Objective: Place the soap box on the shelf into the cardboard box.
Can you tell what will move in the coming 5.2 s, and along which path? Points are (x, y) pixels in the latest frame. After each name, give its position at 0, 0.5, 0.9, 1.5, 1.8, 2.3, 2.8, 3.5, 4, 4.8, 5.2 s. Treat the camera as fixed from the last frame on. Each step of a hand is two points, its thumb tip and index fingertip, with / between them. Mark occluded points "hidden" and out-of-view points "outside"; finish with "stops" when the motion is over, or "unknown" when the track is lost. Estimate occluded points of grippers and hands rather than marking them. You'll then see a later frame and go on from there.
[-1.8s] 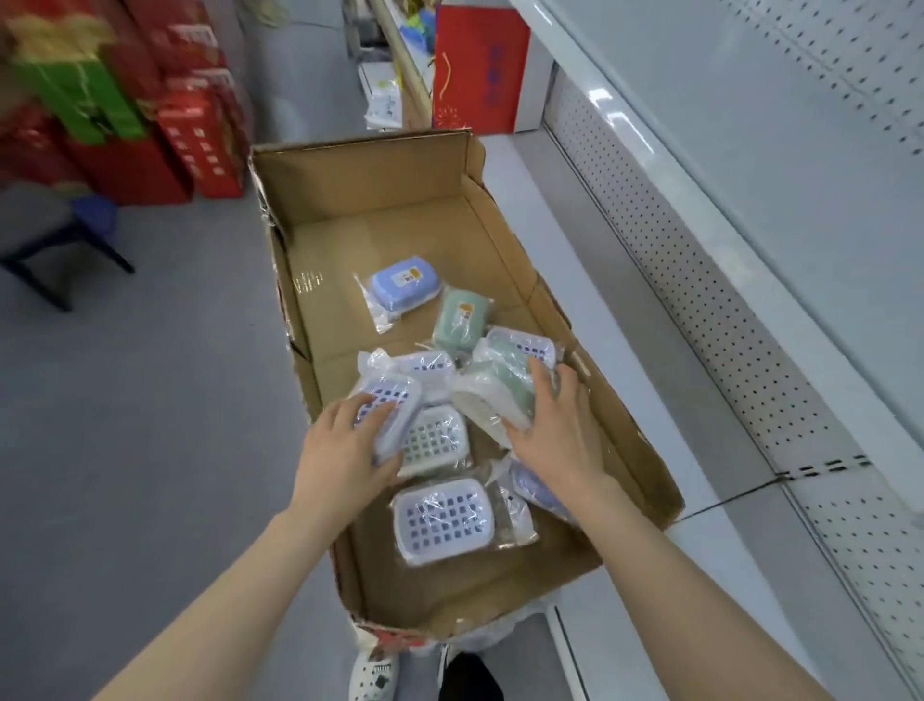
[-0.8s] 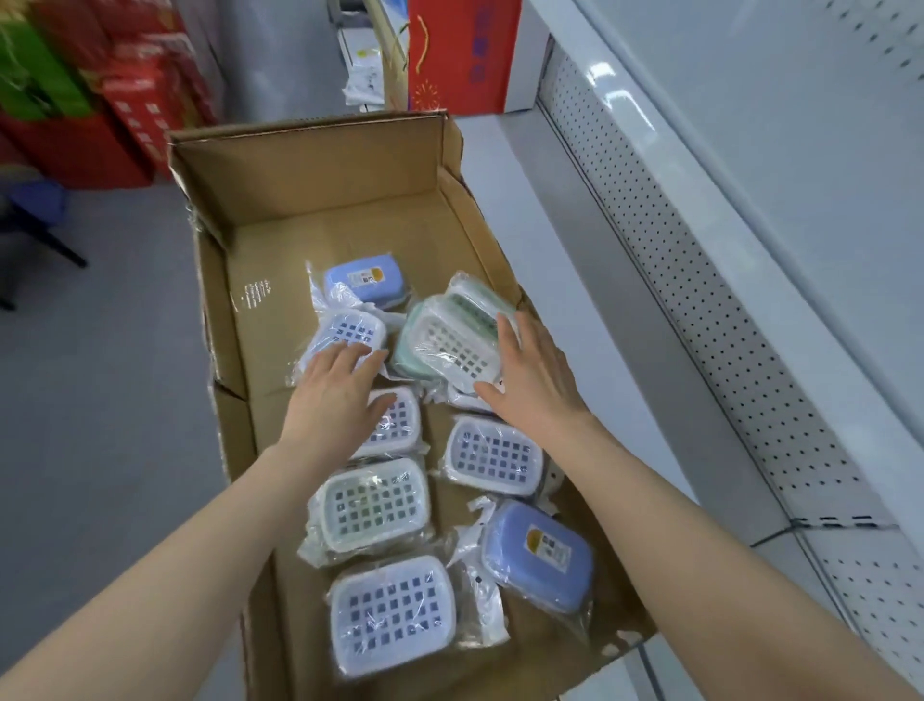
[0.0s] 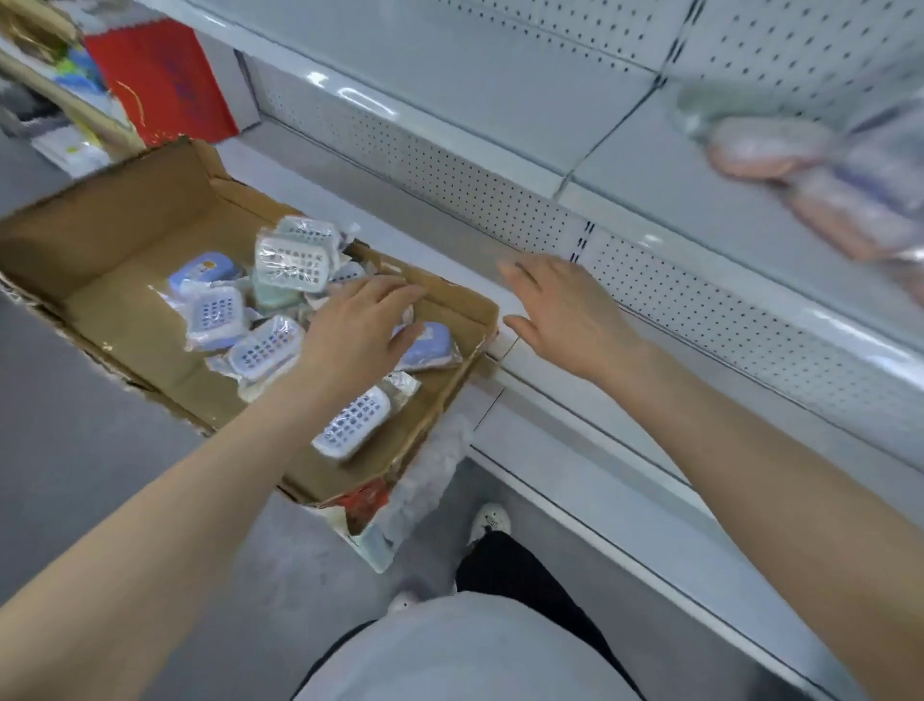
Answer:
blue soap box with label: hidden outside outside outside outside outside outside outside (667, 222) (238, 314) (223, 307)
blue and grey soap box pair: hidden outside outside outside outside outside outside outside (837, 237) (329, 279) (285, 262)
left hand: (411, 326)/(412, 294) (691, 359)/(700, 325) outside outside outside outside outside outside (676, 278)/(648, 171) (266, 334)/(204, 297) (248, 316)/(192, 297)
right hand: (508, 317)/(508, 260) (783, 429)/(813, 375) outside outside outside outside outside outside (857, 279)/outside (346, 285)/(350, 244) (308, 266)/(300, 232)

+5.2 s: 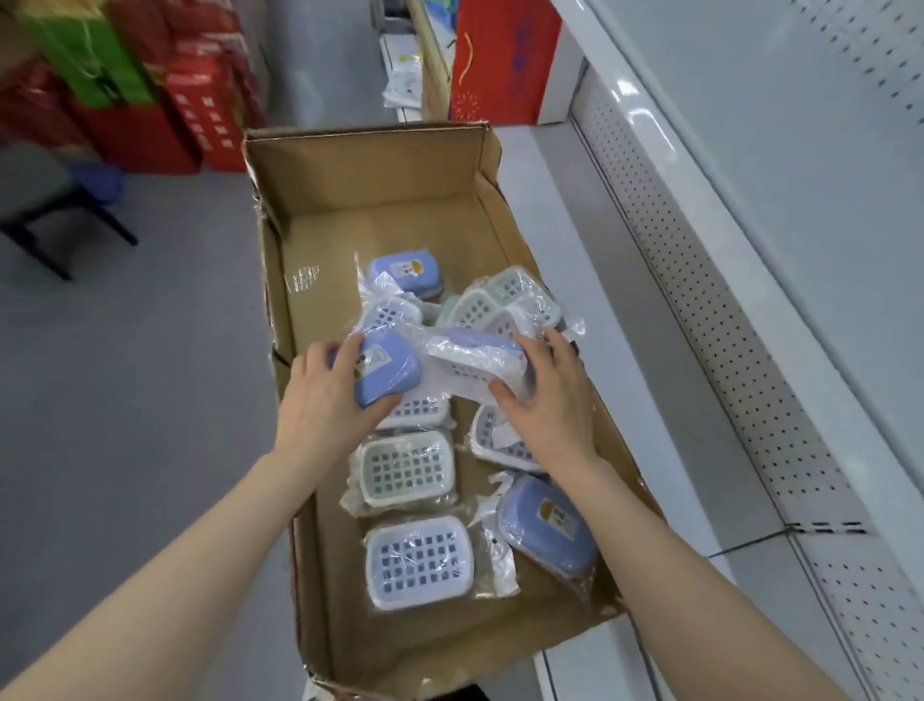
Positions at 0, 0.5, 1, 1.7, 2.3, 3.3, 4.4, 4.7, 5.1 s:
blue soap box with label: (381, 366) (349, 365) (342, 353) (328, 356) stops
blue and grey soap box pair: (474, 363) (415, 264) (430, 276) (426, 291) stops
left hand: (396, 398)/(359, 340) (365, 387)/(324, 343) (353, 379)/(316, 326) (381, 426)/(385, 386) outside unknown
right hand: (493, 382)/(513, 338) (447, 303)/(422, 267) (418, 317)/(412, 275) (494, 427)/(506, 371) outside unknown

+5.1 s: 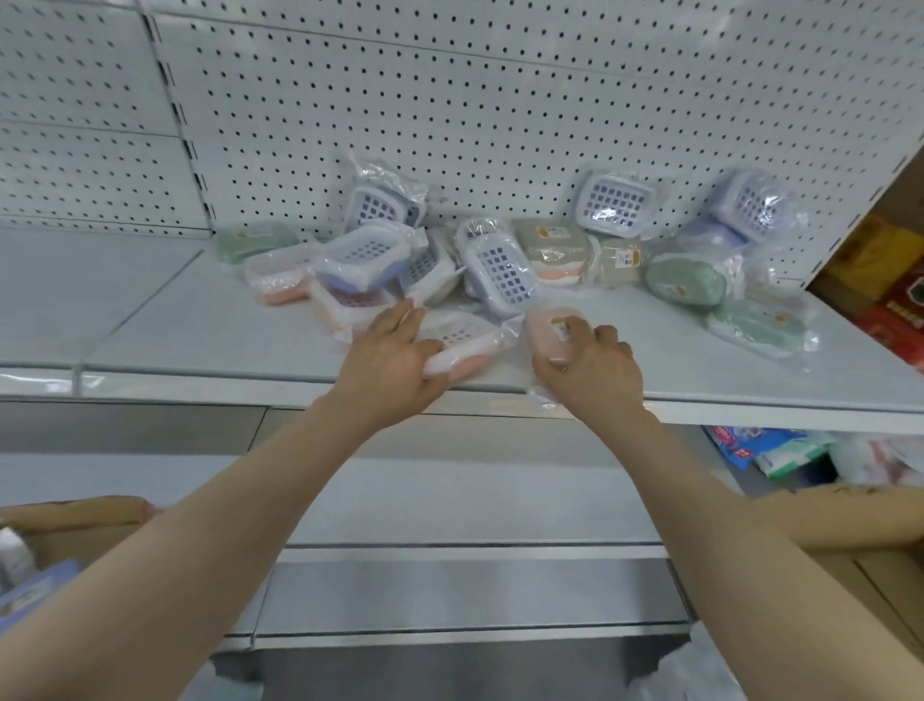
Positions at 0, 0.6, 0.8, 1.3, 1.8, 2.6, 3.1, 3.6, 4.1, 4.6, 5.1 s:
pink soap box with white grid: (462, 344) (430, 396) (318, 455) outside outside outside stops
pink soap box with label: (554, 335) (538, 376) (426, 439) (64, 682) (2, 660) (29, 656) stops
blue soap box with white grid: (367, 256) (367, 256) (367, 256) (367, 256) (367, 256) (367, 256) (367, 256) (378, 244) (350, 223) outside outside
blue soap box with white grid: (500, 270) (500, 270) (500, 270) (500, 270) (500, 270) (500, 270) (500, 270) (508, 292) (481, 247) (127, 237) outside
left hand: (439, 376)/(425, 361) (402, 437)/(403, 403) (287, 510)/(289, 461) outside outside outside (249, 378)/(247, 328) (388, 267)/(351, 237) (352, 255)/(313, 211) outside outside
right hand: (540, 358)/(572, 327) (518, 411)/(556, 372) (394, 483)/(432, 428) outside/(71, 657) outside (125, 539)/(123, 485) (411, 352)/(413, 304) (505, 297)/(531, 257) (497, 237)/(510, 226) (130, 229)/(147, 200) outside

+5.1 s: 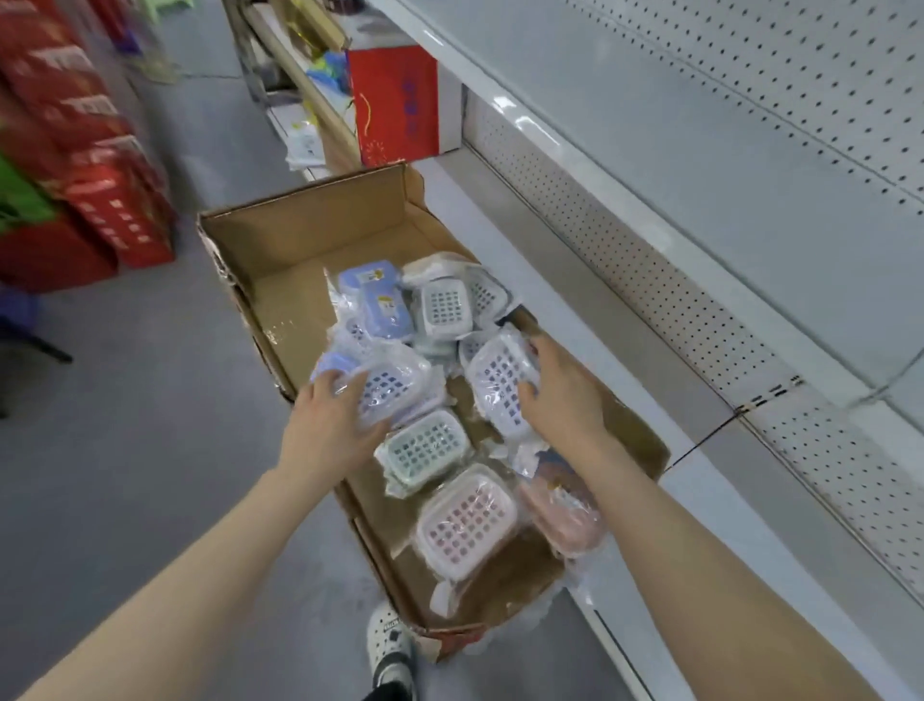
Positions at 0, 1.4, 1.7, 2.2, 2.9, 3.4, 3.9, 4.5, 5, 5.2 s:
left hand: (391, 419)/(363, 371) (529, 405)/(541, 366) (748, 459)/(775, 417) outside outside outside outside outside outside outside
right hand: (523, 381)/(533, 340) (660, 443)/(672, 399) (921, 576)/outside outside outside outside outside outside outside outside

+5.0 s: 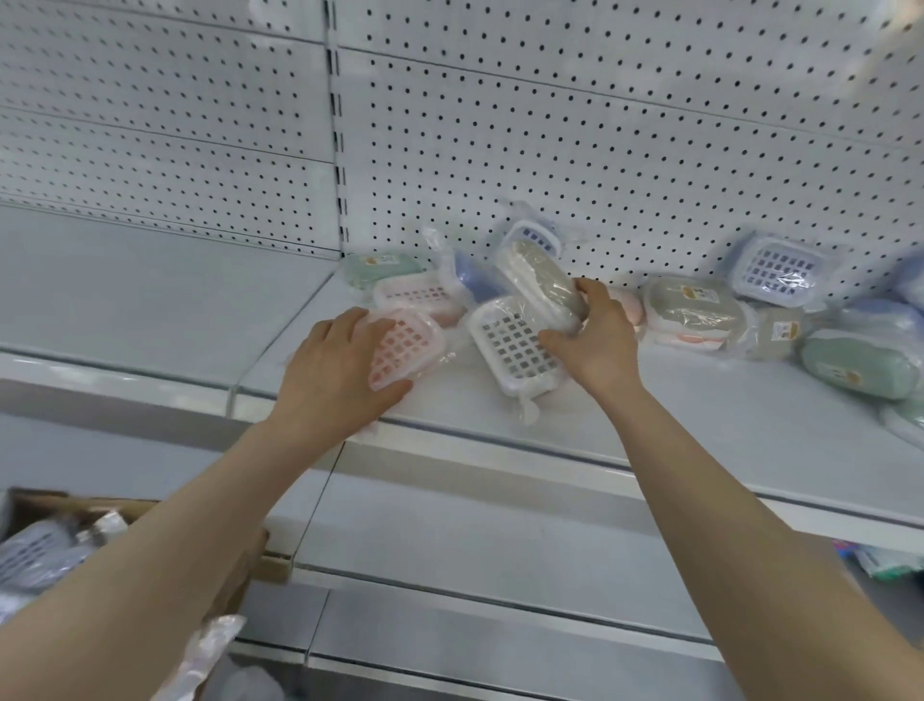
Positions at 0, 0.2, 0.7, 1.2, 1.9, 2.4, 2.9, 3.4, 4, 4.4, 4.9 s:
pink soap box with white grid: (401, 345) (280, 352) outside outside outside outside stops
pair of grey soap boxes: (525, 321) (425, 331) outside outside outside outside stops
pink soap box with white grid: (416, 295) (416, 295) (416, 295) (416, 295) (416, 295) (416, 295) (416, 295) (416, 295) (427, 299) (421, 307) (393, 313)
pair of blue soap boxes: (502, 257) (502, 257) (502, 257) (502, 257) (502, 257) (502, 257) (502, 257) (502, 257) (504, 270) (482, 279) (458, 285)
left hand: (403, 391)/(383, 327) (287, 399)/(255, 328) outside outside outside outside outside (291, 417)/(293, 365) (430, 322)/(400, 269) (432, 331)/(399, 285) (403, 340)/(363, 290)
right hand: (541, 337)/(568, 286) (450, 344)/(480, 280) (42, 557)/(59, 472) outside outside outside (64, 576)/(75, 515) (444, 416)/(443, 368) (520, 268)/(543, 217) (468, 295)/(504, 274) (465, 329)/(466, 279)

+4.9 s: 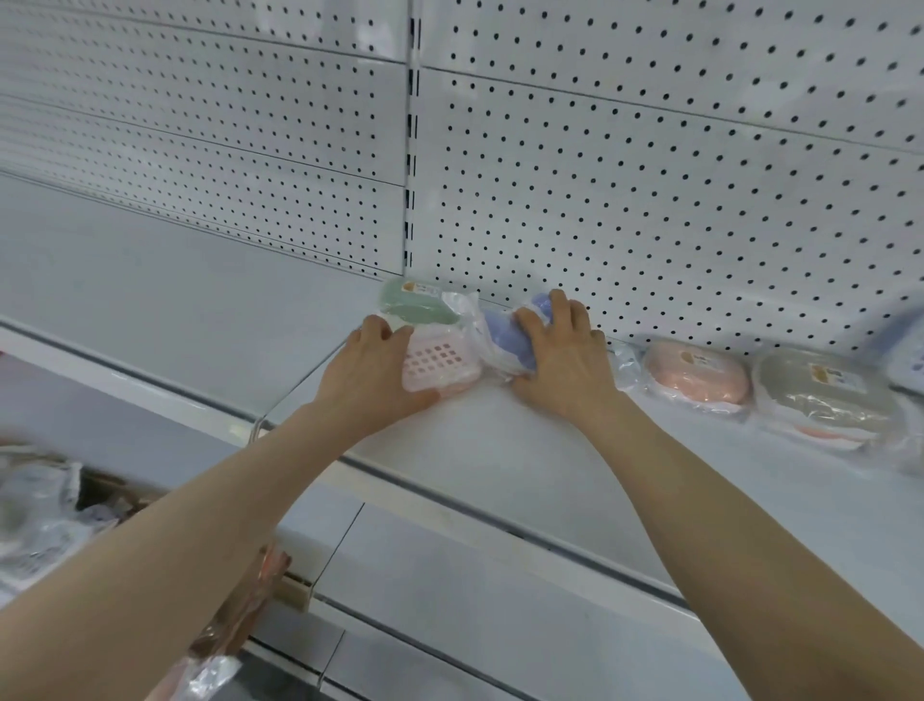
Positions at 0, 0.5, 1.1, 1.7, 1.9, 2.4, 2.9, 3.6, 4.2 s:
pink soap box with white grid: (437, 358) (350, 363) (213, 393) outside outside outside outside outside outside
pair of blue soap boxes: (517, 331) (479, 323) (411, 353) outside outside outside outside outside outside
left hand: (442, 392)/(409, 329) (354, 395)/(311, 322) (247, 424)/(207, 347) outside outside outside outside outside outside
right hand: (519, 383)/(528, 325) (513, 333)/(500, 300) (449, 394)/(437, 319) (5, 456)/(58, 354) outside outside outside outside outside

